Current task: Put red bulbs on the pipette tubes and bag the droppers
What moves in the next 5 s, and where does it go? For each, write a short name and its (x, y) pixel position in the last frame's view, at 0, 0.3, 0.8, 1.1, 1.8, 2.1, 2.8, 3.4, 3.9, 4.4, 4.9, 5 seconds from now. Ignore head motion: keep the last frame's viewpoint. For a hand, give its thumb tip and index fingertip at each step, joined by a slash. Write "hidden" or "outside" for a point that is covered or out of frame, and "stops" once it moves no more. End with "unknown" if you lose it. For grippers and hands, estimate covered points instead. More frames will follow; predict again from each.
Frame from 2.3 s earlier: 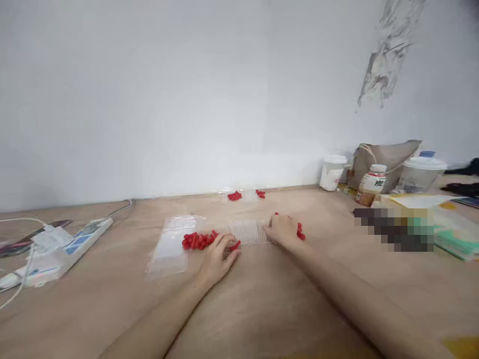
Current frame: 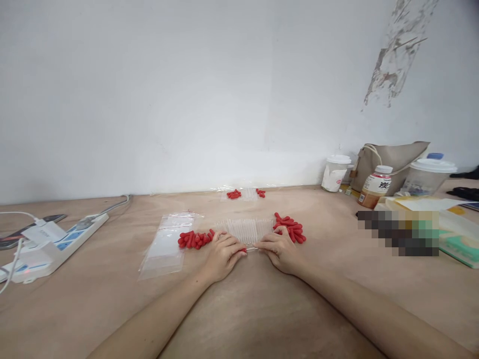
red rubber bulb: (242, 250) (242, 250) (243, 251) (242, 246) (239, 242) (293, 202) (294, 216) stops
clear glass pipette tube: (255, 249) (255, 249) (255, 251) (254, 247) (253, 244) (300, 215) (301, 229) hidden hidden hidden hidden hidden
red rubber bulb: hidden hidden hidden hidden hidden hidden hidden (302, 218) (261, 249) (261, 252) (260, 246) (260, 244)
clear glass pipette tube: hidden hidden hidden hidden hidden hidden hidden hidden hidden (232, 231) (243, 246) (245, 244)
left hand: (245, 251)/(247, 252) (246, 251)/(247, 252) (246, 252)/(249, 254) (243, 248)/(245, 250) (240, 244)/(244, 234) (233, 244)/(235, 239) (233, 244)/(236, 240) (233, 243)/(234, 238) (233, 225)/(226, 226) (233, 223)/(230, 226) (239, 247)/(243, 247) (240, 247)/(244, 247)
right hand: (263, 246)/(253, 247) (261, 248)/(255, 250) (258, 249)/(256, 255) (258, 246)/(254, 248) (262, 245)/(264, 248) (300, 216)/(300, 222) (306, 220)/(307, 227) (298, 219)/(297, 221) (266, 251)/(258, 248) (262, 257)/(258, 255) (263, 249)/(257, 247) (262, 249)/(256, 247)

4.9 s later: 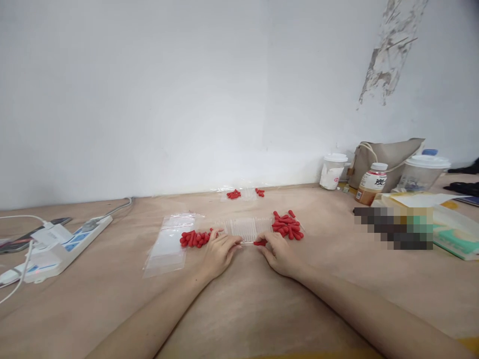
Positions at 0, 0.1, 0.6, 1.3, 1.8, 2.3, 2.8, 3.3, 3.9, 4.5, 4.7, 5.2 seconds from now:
red rubber bulb: (259, 243) (259, 242) (259, 244) (260, 250) (257, 251) (260, 235) (300, 209) (296, 215) stops
clear glass pipette tube: (242, 243) (244, 242) (245, 245) (247, 252) (246, 252) (249, 241) (308, 221) (305, 227) hidden hidden hidden hidden
red rubber bulb: hidden hidden hidden hidden hidden hidden hidden hidden (286, 224) (263, 234) (260, 237) (261, 239)
clear glass pipette tube: hidden hidden hidden hidden hidden hidden hidden hidden hidden hidden (235, 231) (241, 241)
left hand: (239, 245)/(242, 245) (240, 245)/(243, 244) (240, 248)/(247, 248) (243, 252)/(248, 254) (245, 253)/(250, 254) (247, 251)/(248, 240) (241, 246)/(242, 236) (240, 246)/(241, 240) (227, 237)/(227, 233) (237, 225)/(228, 228) (236, 225)/(229, 227) (239, 241)/(239, 243)
right hand: (261, 246)/(256, 244) (261, 246)/(256, 244) (259, 247)/(256, 248) (258, 254)/(255, 253) (256, 253)/(251, 253) (254, 238)/(253, 231) (300, 210)/(298, 206) (301, 214)/(304, 212) (287, 233)/(285, 231) (263, 234)/(263, 238) (262, 241)/(260, 234) (262, 243)/(258, 241)

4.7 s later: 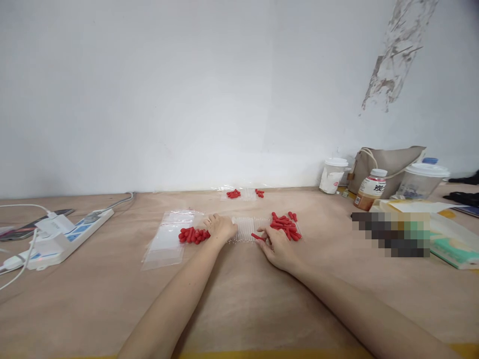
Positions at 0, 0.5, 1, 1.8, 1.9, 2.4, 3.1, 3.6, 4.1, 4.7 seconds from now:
red rubber bulb: (257, 236) (257, 238) (254, 241) (256, 248) (256, 248) (254, 249) (297, 210) (295, 215) (299, 214) (298, 219)
clear glass pipette tube: (233, 230) (237, 239) (240, 241) (244, 248) (244, 248) (242, 250) (305, 223) (304, 227) (306, 229) (304, 232)
left hand: (234, 224)/(227, 226) (236, 240)/(236, 241) (238, 244)/(241, 244) (239, 249)/(243, 253) (241, 250)/(244, 253) (242, 250)/(245, 254) (239, 245)/(241, 243) (238, 247)/(241, 244) (238, 247)/(240, 246) (235, 243)/(236, 242)
right hand: (259, 240)/(257, 234) (258, 242)/(255, 240) (256, 246)/(251, 244) (255, 250)/(251, 252) (255, 250)/(251, 253) (252, 251)/(249, 252) (293, 211)/(294, 210) (293, 216)/(300, 217) (299, 219)/(304, 213) (297, 217)/(300, 219)

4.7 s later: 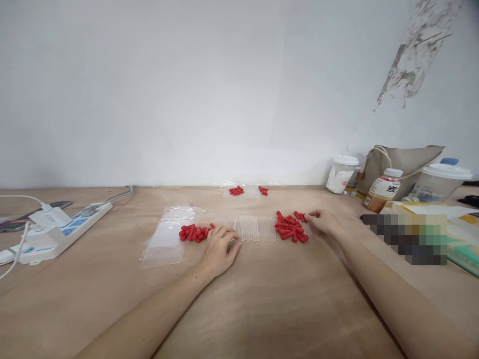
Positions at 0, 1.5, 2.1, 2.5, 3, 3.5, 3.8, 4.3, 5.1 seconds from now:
red rubber bulb: hidden (261, 239) (259, 240) (260, 240) (261, 242) (260, 248) (260, 250) (260, 251) (269, 224)
clear glass pipette tube: hidden (240, 239) (244, 241) (243, 240) (246, 242) (247, 248) (247, 249) (248, 251) (255, 235)
left hand: (238, 243)/(239, 241) (237, 238)/(240, 236) (238, 244)/(245, 242) (236, 243)/(245, 241) (238, 247)/(249, 242) (237, 250)/(249, 247) (240, 251)/(251, 249) (245, 254)/(252, 252) (241, 249)/(248, 236)
right hand: (303, 216)/(306, 219) (260, 243)/(257, 241) (258, 244)/(253, 241) (260, 243)/(256, 242) (258, 245)/(253, 245) (259, 250)/(253, 250) (257, 253)/(252, 251) (255, 256)/(250, 252) (264, 225)/(261, 217)

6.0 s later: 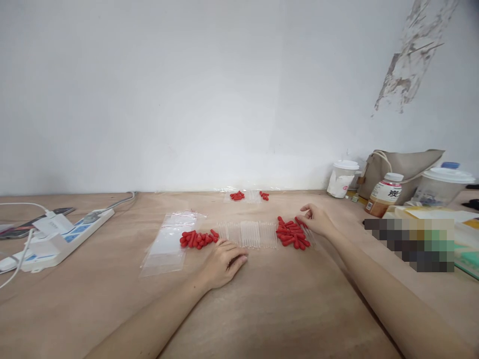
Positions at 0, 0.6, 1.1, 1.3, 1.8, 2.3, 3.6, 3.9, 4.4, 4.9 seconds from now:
red rubber bulb: hidden (284, 225) (264, 244) (260, 251) (266, 246) (265, 251) (264, 260) (264, 259) (264, 256) (323, 198)
clear glass pipette tube: hidden hidden hidden hidden (245, 219) (247, 248) (250, 259) (251, 258) (252, 256) (303, 204)
left hand: (245, 257)/(250, 257) (242, 253)/(244, 253) (239, 226)/(234, 225) (247, 226)/(237, 227) (246, 221)/(242, 224) (244, 253)/(252, 250) (244, 262)/(258, 257) (249, 262)/(258, 258) (249, 261)/(256, 251) (243, 253)/(246, 232)
right hand: (298, 217)/(298, 212) (281, 225)/(281, 227) (265, 248)/(257, 245) (266, 258)/(266, 259) (268, 249)/(261, 246) (264, 256)/(262, 252) (264, 262)/(256, 261) (263, 262)/(256, 259) (263, 259)/(257, 255) (318, 196)/(319, 194)

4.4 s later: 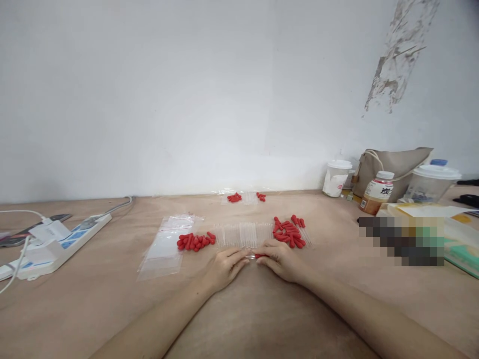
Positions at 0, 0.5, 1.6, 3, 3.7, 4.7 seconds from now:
red rubber bulb: (260, 256) (316, 197) (298, 218) hidden hidden hidden
clear glass pipette tube: (248, 257) (297, 204) (306, 235) hidden hidden hidden
red rubber bulb: hidden hidden hidden (279, 230) (273, 249) (271, 251)
left hand: (246, 262)/(252, 252) (240, 254)/(242, 233) (239, 254)/(244, 251) (239, 254)/(241, 248) (245, 229)/(237, 232) (246, 227)/(237, 228)
right hand: (259, 260)/(253, 256) (311, 196)/(313, 194) (297, 215)/(302, 217) (275, 233)/(274, 232) (272, 254)/(270, 243) (271, 254)/(267, 251)

